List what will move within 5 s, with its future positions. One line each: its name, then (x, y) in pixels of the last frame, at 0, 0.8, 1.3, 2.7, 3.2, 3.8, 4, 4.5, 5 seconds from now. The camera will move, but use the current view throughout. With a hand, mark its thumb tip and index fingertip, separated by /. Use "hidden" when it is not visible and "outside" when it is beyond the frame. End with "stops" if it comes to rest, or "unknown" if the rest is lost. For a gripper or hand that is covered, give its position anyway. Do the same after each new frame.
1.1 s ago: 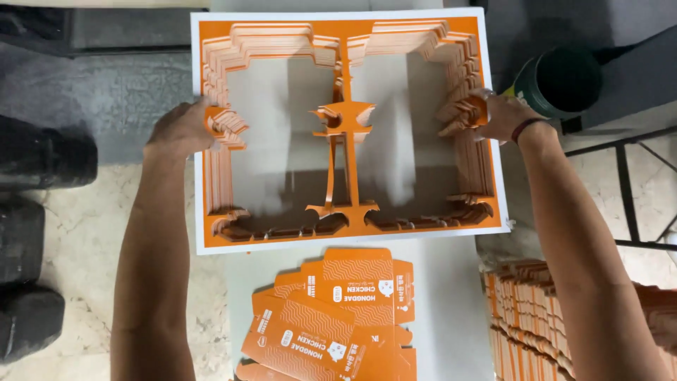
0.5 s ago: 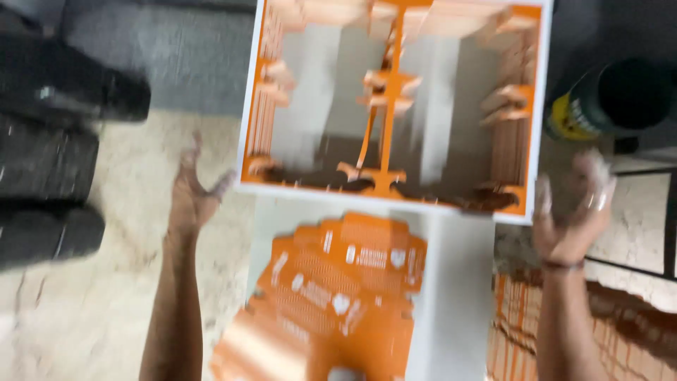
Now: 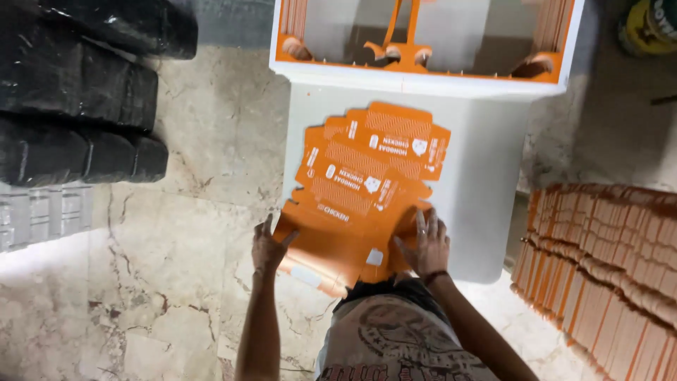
bunch of flat orange printed box blanks: (358, 201) (348, 203) (353, 205) (342, 207) (346, 202) (390, 220) (398, 224) (413, 236) outside
left hand: (299, 234)/(270, 215) (320, 226)/(293, 209) (300, 225)/(297, 200) (308, 193)/(286, 164) (351, 148)/(355, 120) (320, 161)/(341, 126) (327, 170)/(330, 124) (341, 182)/(339, 180) unknown
right hand: (396, 239)/(420, 210) (381, 222)/(402, 210) (398, 242)/(411, 227) (414, 250)/(414, 258) (362, 268)/(368, 264) (450, 289)/(456, 286) (464, 283)/(514, 279) (496, 320)/(523, 307) unknown

